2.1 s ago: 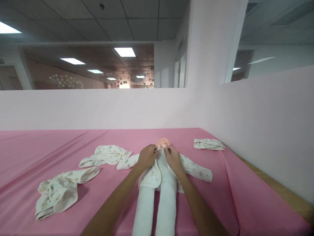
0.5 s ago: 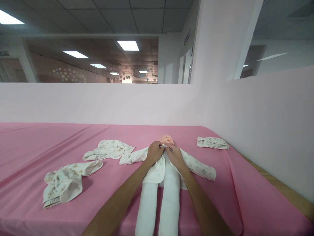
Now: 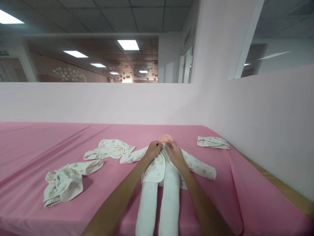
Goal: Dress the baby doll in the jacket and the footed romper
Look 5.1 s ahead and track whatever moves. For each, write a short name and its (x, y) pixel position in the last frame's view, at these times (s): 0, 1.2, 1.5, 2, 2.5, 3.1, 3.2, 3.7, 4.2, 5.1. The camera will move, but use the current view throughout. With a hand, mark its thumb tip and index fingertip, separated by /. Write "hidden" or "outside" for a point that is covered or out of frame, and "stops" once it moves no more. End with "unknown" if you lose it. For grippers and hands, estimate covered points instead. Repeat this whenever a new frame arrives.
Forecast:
left hand: (162, 143)/(163, 147) (165, 147)/(168, 149) (162, 150)/(164, 149) (158, 151)/(157, 154) (161, 149)/(162, 152) (163, 151)/(164, 154) (163, 151)/(164, 155) (162, 152)/(164, 156) (163, 150)/(163, 154) (163, 151)/(165, 150)
right hand: (166, 145)/(164, 143) (169, 146)/(164, 144) (169, 147)/(163, 145) (172, 152)/(170, 153) (169, 150)/(167, 149) (169, 151)/(165, 149) (169, 151)/(166, 149) (167, 154)/(163, 150) (170, 155)/(164, 147) (171, 153)/(167, 146)

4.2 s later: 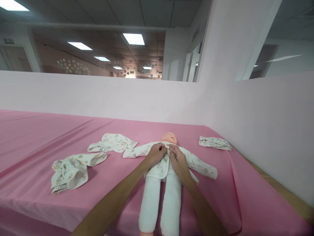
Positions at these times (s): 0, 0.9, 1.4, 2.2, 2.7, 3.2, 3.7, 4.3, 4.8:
white baby jacket with green print: (167, 158) (167, 158) (169, 155) (171, 154) stops
left hand: (167, 147)/(167, 151) (167, 148)/(168, 148) (167, 159)/(165, 158) (166, 155)/(167, 155) (167, 155)/(169, 155) (169, 157)/(170, 160) (169, 157)/(169, 162) stops
right hand: (173, 152)/(167, 145) (174, 150)/(171, 143) (173, 163)/(173, 162) (183, 163)/(182, 161) (188, 166)/(183, 166) (176, 160)/(172, 155) (175, 158)/(171, 155) (171, 158)/(170, 156) (171, 159)/(170, 159)

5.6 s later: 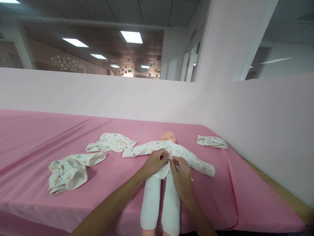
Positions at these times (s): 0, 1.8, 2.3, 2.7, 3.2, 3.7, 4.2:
white baby jacket with green print: (170, 151) (169, 145) stops
cream baby jacket with yellow print: (113, 142) (113, 142) (113, 142) (112, 144) (133, 138) (146, 160) (147, 165)
left hand: (169, 157)/(170, 158) (159, 139)/(157, 138) (138, 139)/(139, 136) (123, 137)/(121, 138) (126, 120)/(131, 120) (148, 142)/(151, 143) (147, 153)/(147, 145)
right hand: (172, 159)/(170, 158) (178, 145)/(181, 143) unknown

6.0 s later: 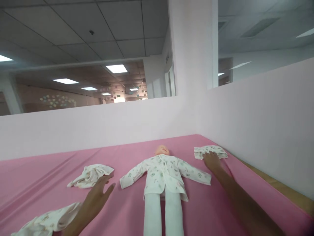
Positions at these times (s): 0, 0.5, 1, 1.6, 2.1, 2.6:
white printed baby romper pants: (210, 151) (205, 129) outside hidden hidden hidden
left hand: (115, 180)/(114, 174) (168, 187)/(161, 164) (144, 214)/(148, 177) outside/(162, 201) (112, 176)/(116, 182) (133, 179)/(136, 186)
right hand: (207, 157)/(202, 157) (215, 109)/(212, 108) (214, 128)/(208, 123) (182, 216)/(169, 228) (181, 165)/(200, 177) (137, 231)/(134, 220)

